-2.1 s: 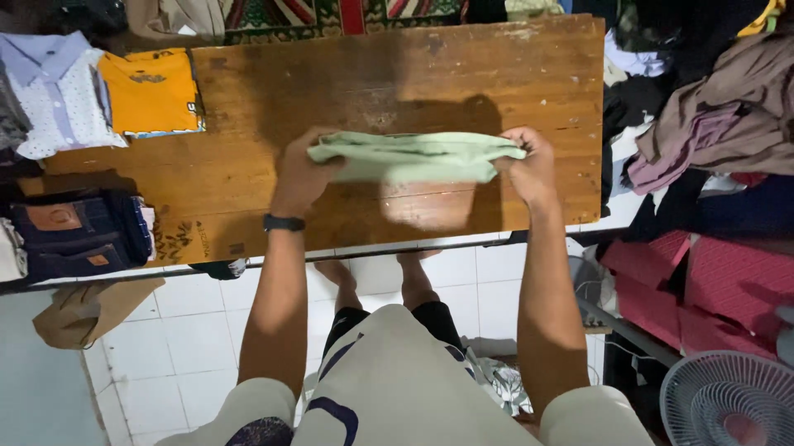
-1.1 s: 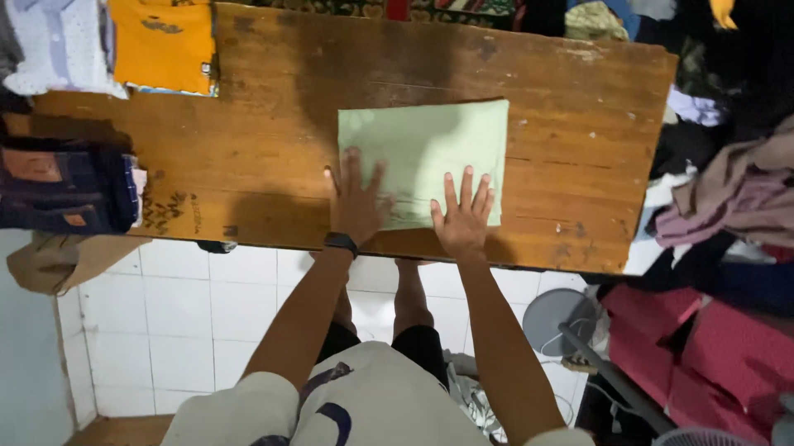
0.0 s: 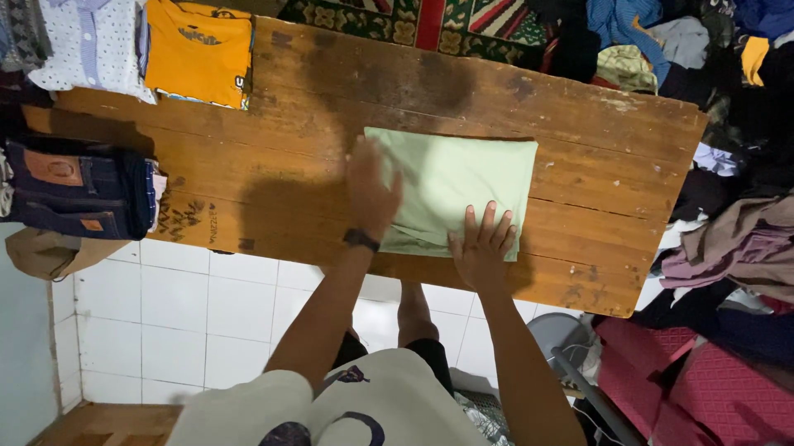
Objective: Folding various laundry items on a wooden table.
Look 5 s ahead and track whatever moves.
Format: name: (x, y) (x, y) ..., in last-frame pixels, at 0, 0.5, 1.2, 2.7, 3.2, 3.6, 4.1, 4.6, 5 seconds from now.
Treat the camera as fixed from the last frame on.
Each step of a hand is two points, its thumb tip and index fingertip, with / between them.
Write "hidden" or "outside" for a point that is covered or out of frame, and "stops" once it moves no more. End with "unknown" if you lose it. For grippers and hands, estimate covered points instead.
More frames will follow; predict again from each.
light green cloth: (447, 193) (438, 193) (432, 196) (435, 226) (441, 214) (441, 216) (431, 207) (437, 204) (429, 208)
left hand: (396, 159)/(386, 146) (426, 212)/(405, 168) (395, 215)/(368, 172) (377, 236)/(370, 215) (392, 193)/(384, 193) (387, 210)/(382, 188) (415, 206)/(411, 155) (424, 217)/(424, 186) (398, 224)/(390, 165)
right hand: (451, 235)/(471, 209) (447, 222)/(470, 194) (498, 211)/(527, 184) (480, 262)/(472, 255) (483, 224)/(491, 212) (501, 225)/(524, 212) (432, 217)/(466, 190) (441, 212)/(475, 185) (449, 205)/(475, 174)

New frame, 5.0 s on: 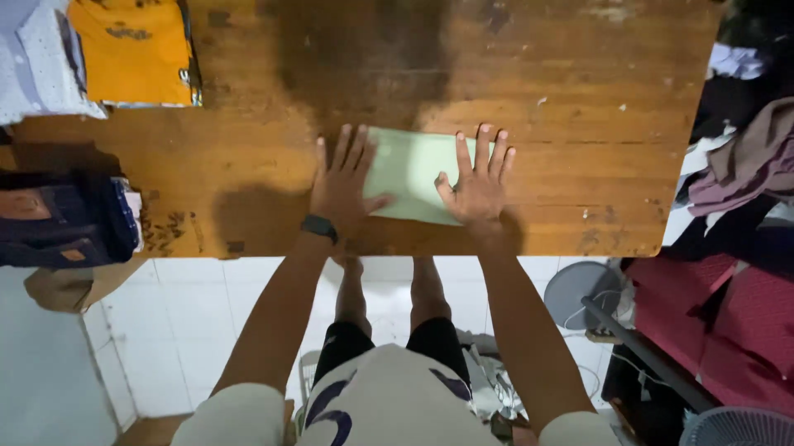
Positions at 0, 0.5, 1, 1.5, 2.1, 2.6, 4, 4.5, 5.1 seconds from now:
light green cloth: (422, 177) (426, 174) (426, 174) (429, 175) (430, 181) (420, 156) (417, 175) (411, 161) (376, 201)
left hand: (392, 200)/(371, 138) (368, 202)/(363, 206) (353, 193)/(339, 204) (402, 173)/(391, 126) (395, 159)/(392, 136) (374, 227)/(383, 208) (433, 226)/(418, 204) (405, 306)/(409, 271) (355, 338)/(377, 326)
right hand: (443, 170)/(465, 130) (440, 170)/(464, 127) (440, 170)/(464, 128) (441, 183)/(458, 151) (475, 180)/(484, 161) (468, 210)/(462, 193) (442, 153)/(481, 116) (397, 201)/(405, 155) (383, 266)/(374, 253)

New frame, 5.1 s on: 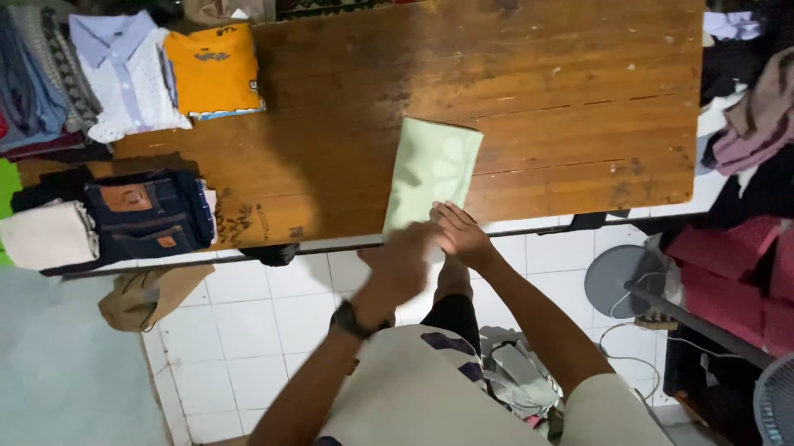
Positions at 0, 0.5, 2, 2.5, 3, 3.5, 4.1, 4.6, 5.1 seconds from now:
light green cloth: (432, 177) (467, 187) (469, 180) (466, 187) (417, 255) (257, 388) (239, 386) (100, 397) (110, 276)
left hand: (433, 274)/(453, 257) (420, 221)/(433, 206) (462, 187)/(453, 154) (447, 201)/(435, 203) (436, 323)/(432, 303) (227, 417)/(209, 350) (218, 400)/(226, 378) (56, 430)/(70, 401) (85, 309)/(98, 299)
right hand: (441, 238)/(433, 225) (493, 209)/(487, 201) (473, 183)/(486, 152) (469, 185)/(491, 155) (474, 258)/(409, 246) (249, 372)/(242, 336) (226, 372)/(225, 371) (114, 374)/(121, 359) (126, 269)/(127, 250)

